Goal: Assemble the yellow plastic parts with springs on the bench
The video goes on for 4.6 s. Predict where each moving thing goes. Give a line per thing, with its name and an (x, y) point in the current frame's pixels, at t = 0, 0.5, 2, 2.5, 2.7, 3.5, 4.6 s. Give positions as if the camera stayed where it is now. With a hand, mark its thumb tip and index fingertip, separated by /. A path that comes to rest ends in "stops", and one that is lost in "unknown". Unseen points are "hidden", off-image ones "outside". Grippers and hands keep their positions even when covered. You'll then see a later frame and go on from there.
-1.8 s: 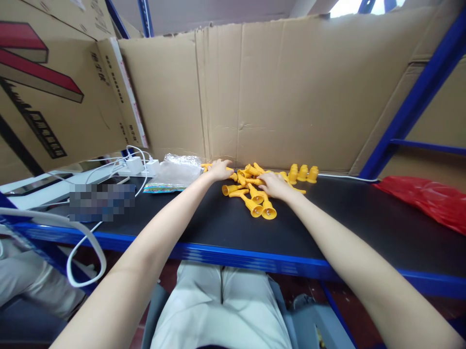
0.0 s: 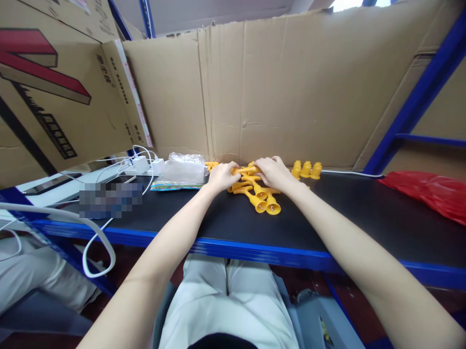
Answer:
yellow handle with metal spring: (238, 171) (238, 170) (225, 163) (220, 160) (217, 165) (216, 165) hidden
yellow bell-shaped cap: (253, 170) (254, 169) hidden (310, 177) (310, 176) (307, 176) (305, 175)
left hand: (238, 174)/(238, 169) (237, 173)/(238, 168) (226, 168)/(229, 165) (225, 169)/(227, 162) (220, 175)/(225, 168) (234, 172)/(232, 170) (233, 173)/(229, 170)

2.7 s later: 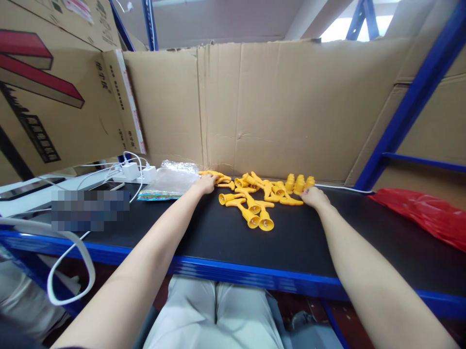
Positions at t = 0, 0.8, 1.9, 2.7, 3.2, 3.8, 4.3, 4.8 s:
yellow handle with metal spring: hidden hidden hidden hidden (232, 167) (234, 173) (234, 179) (234, 180)
left hand: (213, 185)/(219, 178) (227, 183)/(226, 180) (227, 183)/(223, 180) (241, 177)/(244, 173) (246, 174)/(246, 176) (237, 182)/(239, 174) (235, 183)/(236, 178) (233, 184)/(234, 178)
right hand: (301, 194)/(302, 194) (301, 195)/(301, 194) (262, 190)/(262, 186) (250, 178)/(245, 174) (244, 184)/(242, 173) (252, 184)/(247, 178) (252, 181)/(249, 179) (254, 185)/(248, 181)

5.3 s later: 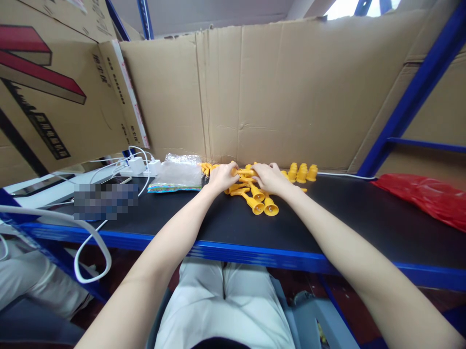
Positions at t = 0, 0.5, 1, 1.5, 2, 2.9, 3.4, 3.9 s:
yellow handle with metal spring: (237, 172) (235, 171) (236, 171) (233, 167) (220, 163) (227, 156) (223, 165) hidden
yellow bell-shaped cap: (250, 173) (249, 172) (251, 172) (279, 160) (314, 171) stops
left hand: (237, 175)/(237, 170) (235, 175)/(235, 170) (236, 176)/(236, 170) (229, 172)/(229, 169) (220, 169)/(223, 165) (230, 167)/(231, 160) (224, 172)/(227, 169) (234, 168)/(235, 169)
right hand: (255, 176)/(251, 172) (252, 177)/(250, 172) (255, 174)/(252, 171) (276, 161)/(279, 158) (312, 172)/(317, 172) (312, 177)/(313, 177) stops

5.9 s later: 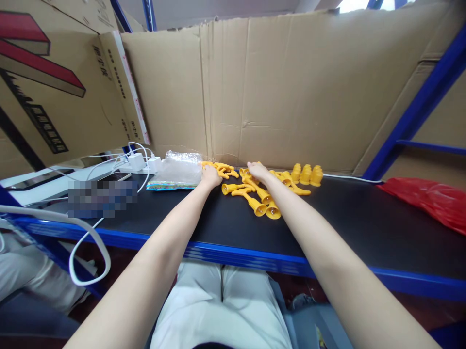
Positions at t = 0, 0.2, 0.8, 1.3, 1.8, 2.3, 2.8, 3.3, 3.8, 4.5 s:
yellow handle with metal spring: hidden (256, 155) (237, 159) (237, 171) (236, 173) (236, 172) (235, 172) (227, 166) (215, 155) (217, 168)
yellow bell-shaped cap: hidden (257, 169) (252, 165) (251, 172) (250, 173) (251, 174) (251, 173) (255, 171) (260, 171) (326, 161)
left hand: (222, 177)/(214, 170) (224, 179)/(215, 169) (237, 168)/(239, 150) (239, 174)/(239, 167) (237, 177)/(237, 171) (237, 177)/(237, 171) (236, 176)/(236, 170) (227, 172)/(229, 167) (221, 168)/(222, 159) (218, 174)/(221, 170)
right hand: (244, 161)/(245, 168) (252, 158)/(250, 163) (254, 168)/(249, 162) (256, 171)/(250, 171) (256, 178)/(251, 176) (253, 178)/(252, 175) (252, 177)/(252, 173) (258, 175)/(256, 170) (260, 175)/(259, 169) (321, 159)/(325, 161)

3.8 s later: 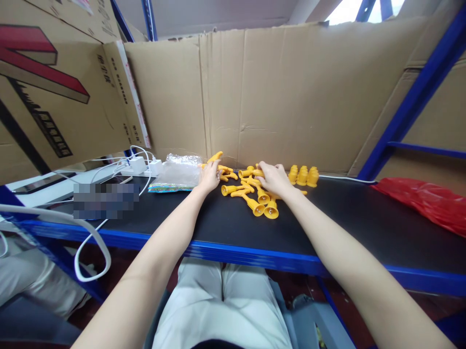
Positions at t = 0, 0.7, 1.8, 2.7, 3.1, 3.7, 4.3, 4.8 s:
yellow handle with metal spring: (215, 158) (216, 170) hidden hidden hidden hidden hidden hidden
yellow bell-shaped cap: (258, 173) (321, 162) hidden hidden hidden hidden hidden hidden
yellow handle with metal spring: (240, 187) (240, 187) (240, 187) (249, 183) (238, 154) (230, 166) (234, 176) (236, 176)
yellow bell-shaped cap: (226, 190) (226, 190) (226, 190) (234, 183) (235, 168) (247, 174) stops
left hand: (221, 171)/(222, 162) (217, 177)/(221, 172) (220, 175)/(222, 172) (233, 186)/(238, 184) (238, 168)/(242, 165) (235, 176)/(238, 172) (238, 178)/(233, 173) (241, 179)/(236, 176)
right hand: (258, 176)/(258, 171) (317, 161)/(321, 162) (291, 177)/(292, 177) (286, 186)/(291, 172) (250, 170)/(251, 177) (250, 177)/(248, 172) (251, 178)/(248, 175) (254, 175)/(250, 173)

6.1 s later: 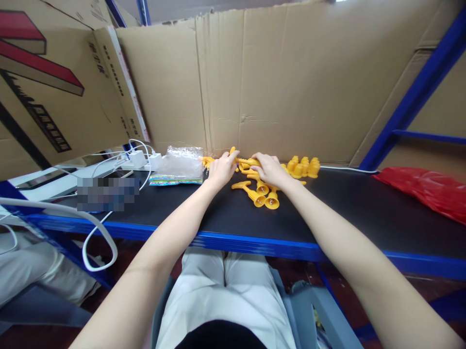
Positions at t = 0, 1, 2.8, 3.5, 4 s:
yellow handle with metal spring: (234, 155) (235, 167) (219, 165) hidden hidden
yellow bell-shaped cap: (253, 162) (250, 164) (307, 172) hidden hidden
yellow bell part with handle: (293, 183) (293, 183) (293, 183) (283, 179) (275, 152)
left hand: (236, 164)/(238, 152) (239, 171)/(239, 170) (225, 169)/(227, 164) (225, 171)/(223, 168) (231, 163)/(234, 152)
right hand: (253, 166)/(250, 161) (255, 165)/(252, 164) (304, 163)/(309, 162) (276, 174)/(280, 171) (276, 154)/(277, 152)

